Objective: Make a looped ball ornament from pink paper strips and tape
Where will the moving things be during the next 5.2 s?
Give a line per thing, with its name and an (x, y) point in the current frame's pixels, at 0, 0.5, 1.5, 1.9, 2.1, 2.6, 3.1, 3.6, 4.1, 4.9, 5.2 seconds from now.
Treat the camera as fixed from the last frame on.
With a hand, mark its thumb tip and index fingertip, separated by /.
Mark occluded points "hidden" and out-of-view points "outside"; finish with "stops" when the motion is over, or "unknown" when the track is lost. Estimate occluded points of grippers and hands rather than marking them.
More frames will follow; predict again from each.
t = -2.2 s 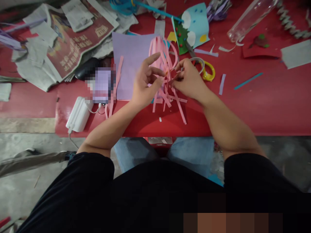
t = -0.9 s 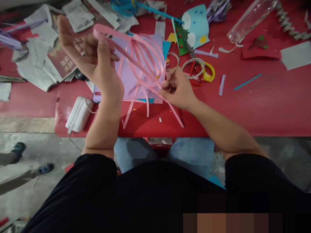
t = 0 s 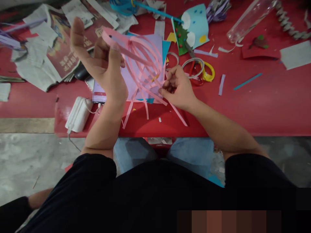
pink paper strip ball ornament: (143, 61) (142, 55) (145, 53) (141, 52) (142, 52) (145, 51) (145, 50) (145, 52) (145, 51) (151, 43) (155, 41)
right hand: (157, 92)/(167, 80) (159, 88)/(171, 77) (159, 89)/(170, 78) (158, 89)/(171, 79) (158, 90)/(170, 79) (157, 90)/(169, 78) (158, 88)/(170, 77) (158, 89)/(169, 78) (158, 88)/(170, 77) (163, 81)/(174, 71) (169, 70)/(182, 58)

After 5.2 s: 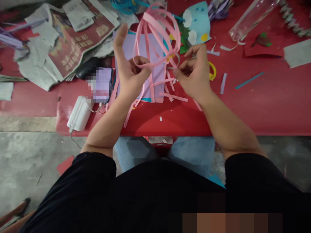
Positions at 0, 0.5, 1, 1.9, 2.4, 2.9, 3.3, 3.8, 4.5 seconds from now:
pink paper strip ball ornament: (156, 39) (160, 57) (160, 67) (161, 66) (160, 65) (159, 68) (158, 70) (158, 71) (156, 73)
left hand: (152, 66)/(127, 29) (144, 68)/(137, 36) (162, 90)/(171, 62) (166, 92)/(172, 72) (166, 91)/(174, 69) unknown
right hand: (170, 69)/(184, 57) (179, 71)/(184, 62) (174, 68)/(173, 65) (169, 74)/(174, 77) (173, 73)/(174, 66) (175, 71)/(173, 69) (172, 74)/(172, 76) (178, 68)/(180, 70) (166, 91)/(170, 91)

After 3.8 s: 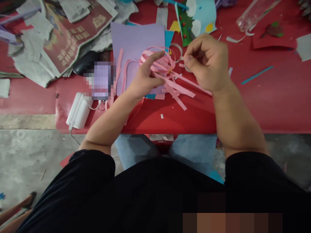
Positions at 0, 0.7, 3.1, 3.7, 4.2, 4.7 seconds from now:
left hand: (163, 80)/(165, 53) (162, 86)/(167, 65) (161, 82)/(161, 62) (161, 79)/(162, 62) (161, 77)/(164, 59) (159, 66)/(152, 80)
right hand: (181, 62)/(183, 64) (167, 87)/(171, 87) (163, 89)/(165, 78) (167, 80)/(166, 67) (163, 80)/(173, 68) (167, 71)/(178, 62)

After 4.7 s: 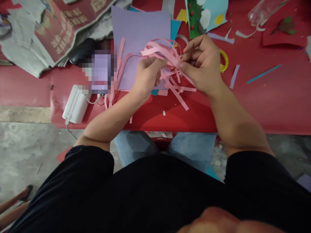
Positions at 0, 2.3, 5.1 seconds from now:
red and yellow scissors: (222, 60) (172, 82) hidden
left hand: (166, 58)/(156, 73) (142, 33)/(145, 34) (152, 50)/(152, 56)
right hand: (175, 64)/(186, 55) (161, 87)/(162, 89) unknown

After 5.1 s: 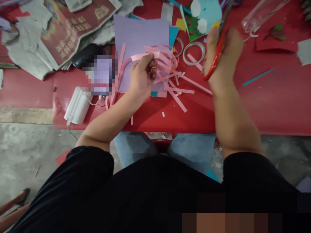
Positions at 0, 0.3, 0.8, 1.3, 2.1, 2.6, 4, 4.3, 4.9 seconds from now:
pink paper strip ball ornament: (161, 62) (162, 62) (160, 62) (154, 42) (149, 39) (154, 34) (159, 31) (161, 31) (162, 33)
red and yellow scissors: hidden (213, 44) (211, 53) stops
left hand: (152, 54)/(152, 60) (148, 56)/(150, 60) (148, 53)/(150, 60) (151, 39)/(151, 50) (162, 57)/(157, 61) (167, 58)/(163, 66) (169, 66)/(161, 67) (170, 68)/(164, 63) (170, 70)/(161, 67)

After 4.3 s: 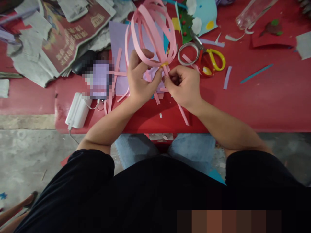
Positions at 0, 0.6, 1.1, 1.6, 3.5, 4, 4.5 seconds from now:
pink paper strip ball ornament: (152, 36) (154, 38) (154, 35) (157, 16) hidden (166, 21) (173, 49)
white tape roll: (189, 54) (189, 54) (189, 54) (189, 54) (189, 54) (189, 54) (194, 46)
left hand: (163, 71)/(158, 66) (163, 72)/(155, 70) (165, 70)/(156, 64) (158, 77)/(151, 71) (172, 91)/(177, 78) (166, 66)/(167, 67) (151, 63)/(151, 62)
right hand: (161, 75)/(169, 82) (163, 79)/(166, 84) (162, 74)/(166, 82) (172, 60)/(170, 73) (192, 54)/(181, 60) (174, 56)/(177, 74) (187, 62)/(188, 63)

